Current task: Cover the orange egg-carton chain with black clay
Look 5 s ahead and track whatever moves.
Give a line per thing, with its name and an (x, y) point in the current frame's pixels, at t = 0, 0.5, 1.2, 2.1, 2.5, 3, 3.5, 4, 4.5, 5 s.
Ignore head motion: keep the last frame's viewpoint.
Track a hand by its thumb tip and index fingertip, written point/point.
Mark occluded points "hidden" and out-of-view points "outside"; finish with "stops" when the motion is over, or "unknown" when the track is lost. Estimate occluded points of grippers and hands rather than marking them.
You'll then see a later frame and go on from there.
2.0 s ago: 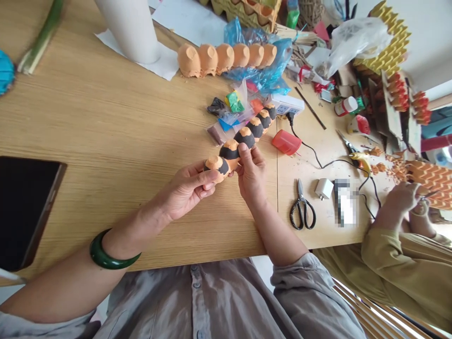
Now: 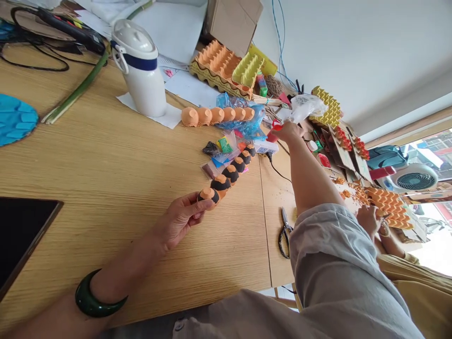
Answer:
orange egg-carton chain with black clay: (232, 173) (226, 171) (248, 177) (243, 182) (245, 182) (246, 183) (244, 182) stops
left hand: (218, 202)/(209, 202) (210, 197)/(201, 201) (201, 195)/(196, 196) (209, 197)/(204, 192) (209, 199)/(206, 190) (210, 200)/(201, 197) (209, 199)/(203, 193) (209, 192)/(201, 197) (211, 197)/(204, 194) (209, 200)/(208, 191)
right hand: (269, 133)/(281, 129) (256, 134)/(252, 143) (231, 174)/(224, 164) (227, 179)/(224, 174) (232, 179)/(227, 173) (228, 180)/(226, 174) (230, 177)/(226, 174) stops

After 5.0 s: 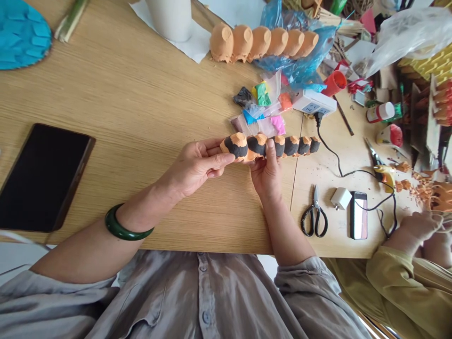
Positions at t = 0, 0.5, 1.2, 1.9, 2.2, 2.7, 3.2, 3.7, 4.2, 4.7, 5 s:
orange egg-carton chain with black clay: (282, 146) (286, 147) (288, 145) (298, 151) (295, 151) (294, 151) (293, 149) (290, 148) (296, 152) (296, 153) (290, 153)
left hand: (240, 161)/(239, 150) (235, 144)/(228, 150) (240, 146)/(231, 152) (237, 155)/(232, 140) (239, 158)/(234, 140) (240, 155)/(232, 142) (243, 151)/(226, 159) (239, 157)/(232, 157) (243, 156)/(232, 161) (245, 155)/(234, 161) (242, 153)/(229, 159)
right hand: (264, 139)/(257, 136) (265, 140)/(261, 133) (266, 141)/(261, 135) (268, 142)/(267, 133) (267, 141)/(267, 131) (266, 141)/(264, 132) (271, 140)/(265, 134) (271, 139)/(264, 137) (269, 141)/(265, 133) (269, 141)/(268, 133) (264, 142)/(263, 134)

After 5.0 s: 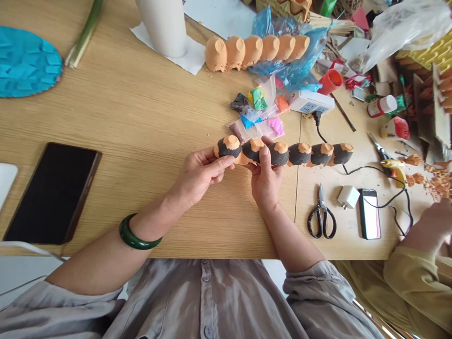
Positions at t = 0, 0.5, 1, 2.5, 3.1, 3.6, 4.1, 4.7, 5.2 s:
orange egg-carton chain with black clay: (288, 153) (286, 154) (282, 150) (289, 150) (289, 149) (282, 142) (279, 142) (286, 130) (299, 130)
left hand: (239, 157)/(228, 164) (241, 161)/(228, 165) (240, 157)/(234, 165) (232, 139)/(233, 158) (234, 143)/(234, 156) (244, 168)/(232, 175) (241, 168)/(235, 169) (244, 177)/(230, 187) (241, 173)/(235, 180)
right hand: (262, 145)/(261, 137) (261, 146)/(259, 138) (264, 144)/(260, 140) (268, 141)/(263, 137) (267, 141)/(265, 136) (277, 142)/(258, 130) (277, 142)/(260, 128) (285, 151)/(257, 127) (273, 157)/(260, 123)

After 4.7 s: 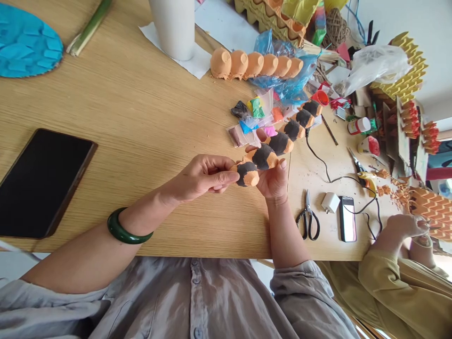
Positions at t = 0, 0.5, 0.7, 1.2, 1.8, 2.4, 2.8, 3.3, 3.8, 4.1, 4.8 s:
orange egg-carton chain with black clay: (284, 138) (294, 139) (292, 138) (289, 138) (256, 137) (230, 149) stops
small bit of black clay: hidden hidden hidden hidden hidden (209, 158) (220, 165) (234, 163) stops
left hand: (245, 176)/(229, 186) (242, 173)/(234, 180) (244, 170)/(232, 183) (243, 171)/(230, 184) (233, 156)/(217, 173) (207, 112)/(220, 138) (210, 112)/(234, 136) (235, 145)/(233, 152) (240, 154)/(231, 167) (240, 156)/(230, 170) (244, 159)/(230, 173)
right hand: (281, 156)/(256, 134) (271, 161)/(259, 130) (270, 161)/(259, 131) (262, 165)/(250, 131) (243, 160)/(240, 153) (236, 156)/(239, 157) (240, 161)/(230, 157) (239, 162)/(232, 159) (234, 163)/(230, 160) (235, 163)/(232, 160) (232, 165)/(229, 161)

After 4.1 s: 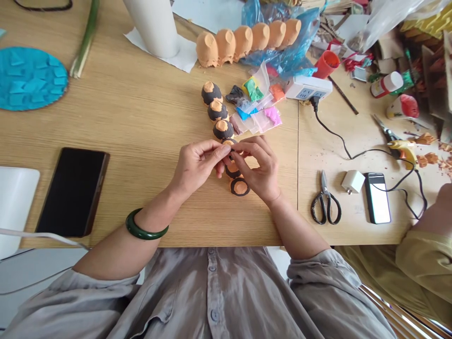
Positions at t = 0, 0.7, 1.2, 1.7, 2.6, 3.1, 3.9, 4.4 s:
orange egg-carton chain with black clay: (225, 137) (225, 137) (225, 137) (225, 137) (222, 138) (224, 116) (208, 110) (216, 106)
small bit of black clay: (232, 149) (231, 149) (231, 150) (244, 140) (240, 161) (240, 154) (239, 141) (240, 147)
left hand: (235, 143)/(229, 160) (238, 146)/(229, 163) (235, 145)/(229, 159) (215, 138)/(218, 135) (216, 137)/(215, 141) (214, 135)/(211, 146) (231, 143)/(225, 151) (232, 141)/(228, 151)
right hand: (232, 152)/(228, 149) (229, 154)/(226, 151) (228, 152)/(228, 156) (241, 135)/(240, 141) (236, 157)/(240, 162) (240, 140)/(239, 149) (239, 140)/(238, 146) (238, 149)/(232, 145)

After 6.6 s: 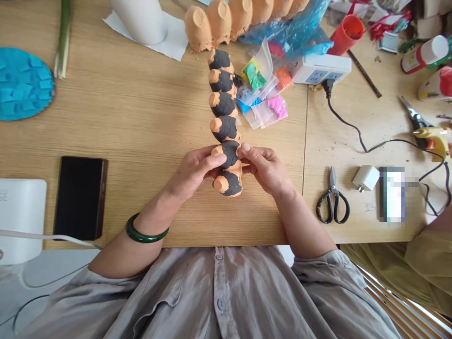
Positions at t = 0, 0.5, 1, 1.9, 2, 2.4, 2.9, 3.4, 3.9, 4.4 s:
right hand: (238, 142)/(236, 165) (232, 165)/(241, 168) (235, 163)/(233, 164) (235, 163)/(235, 166) (234, 163)/(235, 167) (240, 147)/(232, 161) (230, 169)/(238, 166) (230, 173)/(235, 165) (229, 164)/(232, 165) (230, 158)/(233, 167)

